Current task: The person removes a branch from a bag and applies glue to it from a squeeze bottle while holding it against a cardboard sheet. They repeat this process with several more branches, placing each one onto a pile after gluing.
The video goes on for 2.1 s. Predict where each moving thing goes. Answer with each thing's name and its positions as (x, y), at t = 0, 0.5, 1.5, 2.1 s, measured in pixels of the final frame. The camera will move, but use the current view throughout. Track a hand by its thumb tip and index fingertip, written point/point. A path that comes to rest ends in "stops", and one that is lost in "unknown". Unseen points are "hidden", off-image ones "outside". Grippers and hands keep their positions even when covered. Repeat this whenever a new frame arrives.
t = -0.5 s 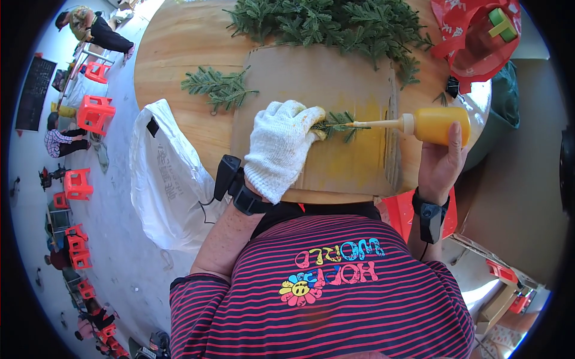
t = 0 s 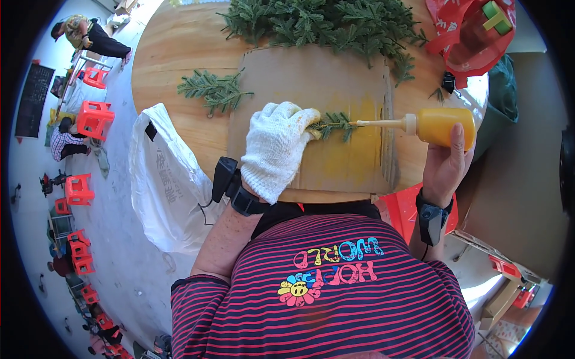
yellow glue squeeze bottle: (441, 127) (448, 139) (453, 138) (444, 134)
small green pine branch: (331, 126) (332, 127) (318, 129) (208, 94)
left hand: (311, 134)/(315, 116) (309, 136)/(313, 118) (285, 143)/(297, 121) (194, 104)/(189, 88)
right hand: (463, 128)/(459, 112) (469, 142)/(466, 126) (474, 146)/(465, 128) (464, 139)/(455, 122)

